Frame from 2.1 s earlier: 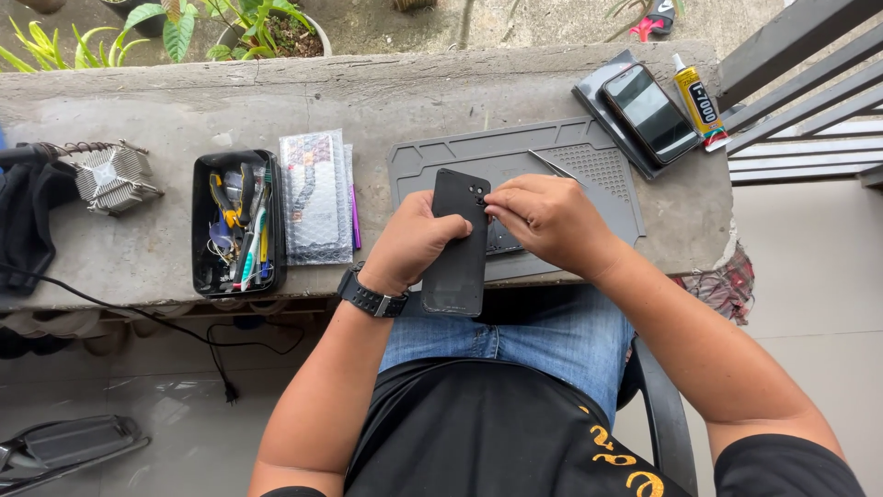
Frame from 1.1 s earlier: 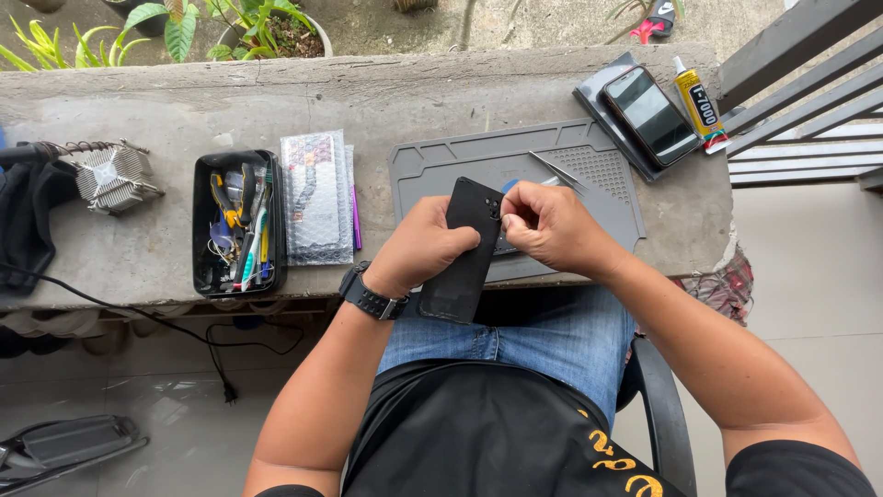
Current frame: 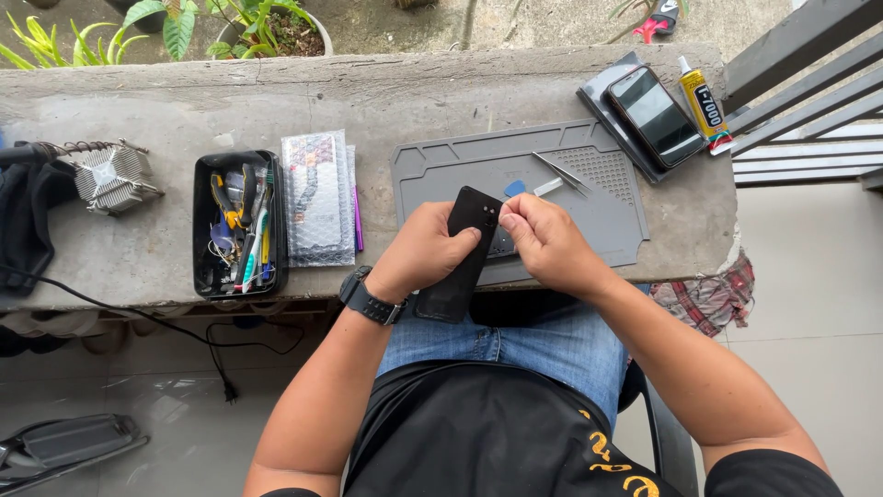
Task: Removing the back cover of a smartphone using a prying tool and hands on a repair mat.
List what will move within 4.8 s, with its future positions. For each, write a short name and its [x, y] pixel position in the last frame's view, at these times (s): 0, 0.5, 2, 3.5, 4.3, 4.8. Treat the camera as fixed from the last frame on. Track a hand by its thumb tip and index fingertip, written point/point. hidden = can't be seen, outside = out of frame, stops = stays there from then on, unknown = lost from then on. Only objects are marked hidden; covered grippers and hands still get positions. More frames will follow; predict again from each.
black phone back cover: [457, 255] [433, 234] [403, 91] [384, 95] stops
left hand: [472, 228]/[478, 233] [450, 209]/[453, 200] [421, 64]/[437, 55] [467, 270]/[454, 207] [454, 258]/[428, 246] [462, 272]/[452, 216]
right hand: [510, 215]/[507, 231] [527, 145]/[545, 192] [521, 169]/[515, 169] [535, 176]/[531, 165] [261, 232]/[247, 238] [530, 185]/[523, 180]

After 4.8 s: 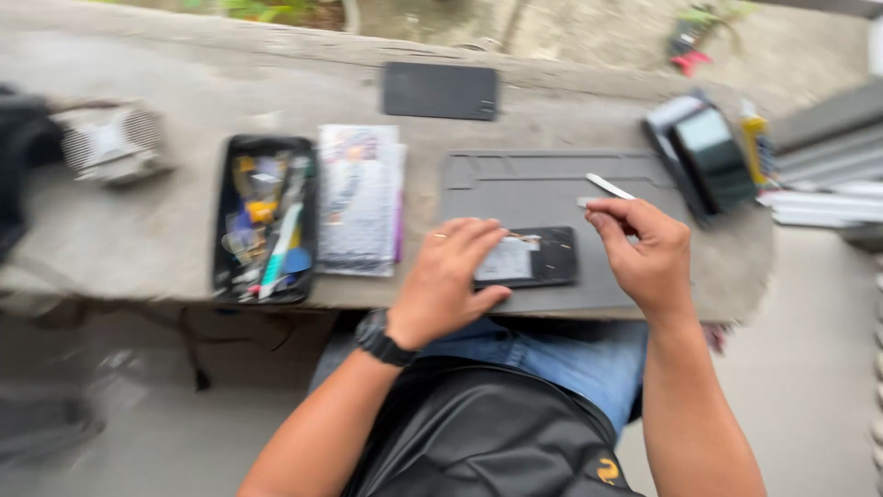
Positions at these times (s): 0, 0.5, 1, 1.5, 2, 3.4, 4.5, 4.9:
clear plastic cap: [588, 203] [594, 196] [524, 195] [453, 194] [498, 164] hidden hidden hidden
purple craft knife: [400, 232] [400, 232] [400, 232] [412, 212] [439, 210] [253, 231] [246, 219] [246, 219]
silver tweezers: [611, 189] [611, 189] [611, 189] [611, 189] [611, 189] [611, 189] [405, 172] [407, 176]
left hand: [506, 293]/[505, 232] [511, 286]/[507, 228] [443, 262]/[422, 231] [437, 256]/[407, 226] [433, 247]/[424, 242] [249, 265]/[245, 257] [253, 245]/[256, 242] [220, 250]/[199, 226]
right hand: [595, 211]/[590, 206] [599, 199]/[594, 187] [465, 189]/[452, 168] [455, 202]/[447, 181] [506, 161]/[507, 145] [519, 196]/[519, 183] [412, 202]/[416, 195] [362, 202]/[333, 210]

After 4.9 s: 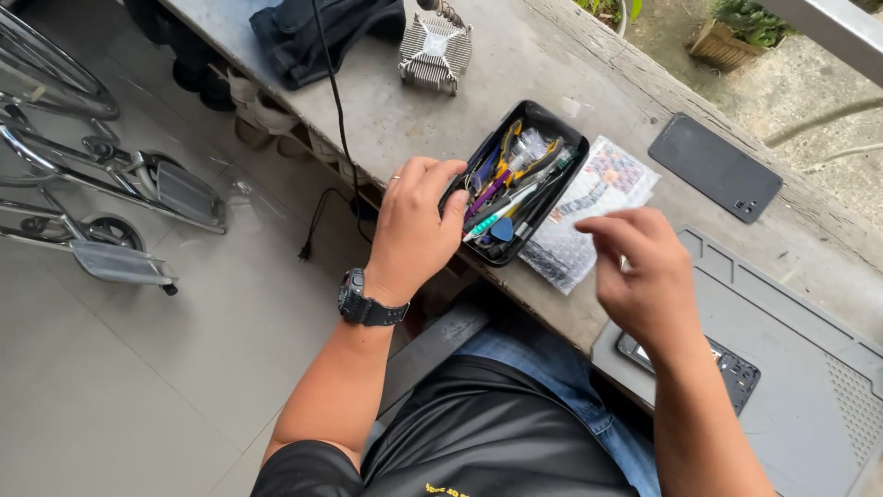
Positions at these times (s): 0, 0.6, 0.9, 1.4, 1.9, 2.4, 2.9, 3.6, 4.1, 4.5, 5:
purple craft knife: [490, 191] [488, 191] [513, 219] [516, 221] [520, 220] hidden hidden hidden [512, 197] stops
gold precision screwdriver: hidden hidden hidden hidden hidden hidden [501, 183] [551, 200] [693, 311] [763, 368] [813, 394]
left hand: [463, 194]/[463, 167] [446, 193]/[459, 141] [449, 190]/[466, 182] [472, 197]/[466, 203] [478, 198]/[468, 195] [481, 196]/[475, 198] [480, 192]/[465, 201] [552, 212]/[542, 209] [679, 278]/[677, 265] [738, 323]/[740, 305] [723, 311]/[719, 328]
right hand: [602, 230]/[577, 222] [526, 194]/[489, 187] [536, 192]/[511, 194] [531, 194]/[511, 190] [536, 196]/[515, 188] [518, 185]/[510, 182] [517, 187]/[505, 164] [532, 199]/[532, 196] [649, 304]/[655, 312] [709, 359]/[720, 373] [785, 398]/[784, 391]

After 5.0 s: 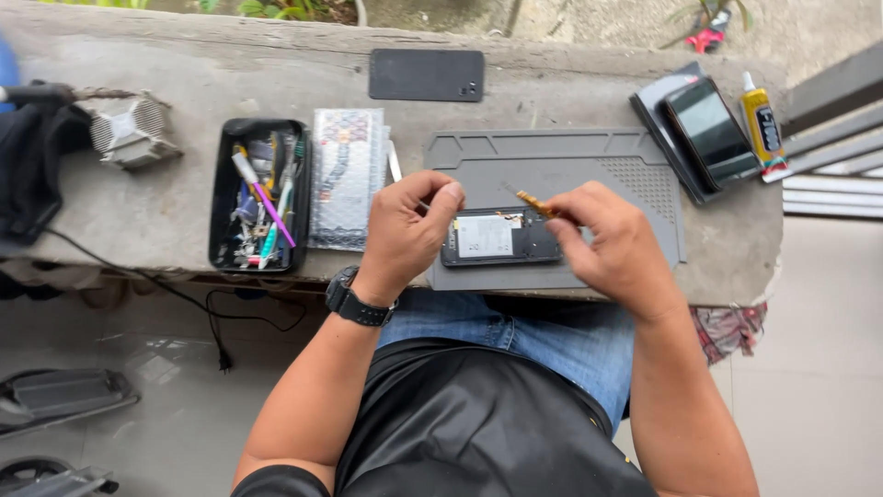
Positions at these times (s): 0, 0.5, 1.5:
gold precision screwdriver: [537, 204] [613, 193] [598, 195]
left hand: [454, 185]/[464, 200] [496, 261]/[492, 192] [494, 263]/[490, 202]
right hand: [552, 217]/[545, 213] [618, 207]/[621, 201] [496, 185]/[493, 185]

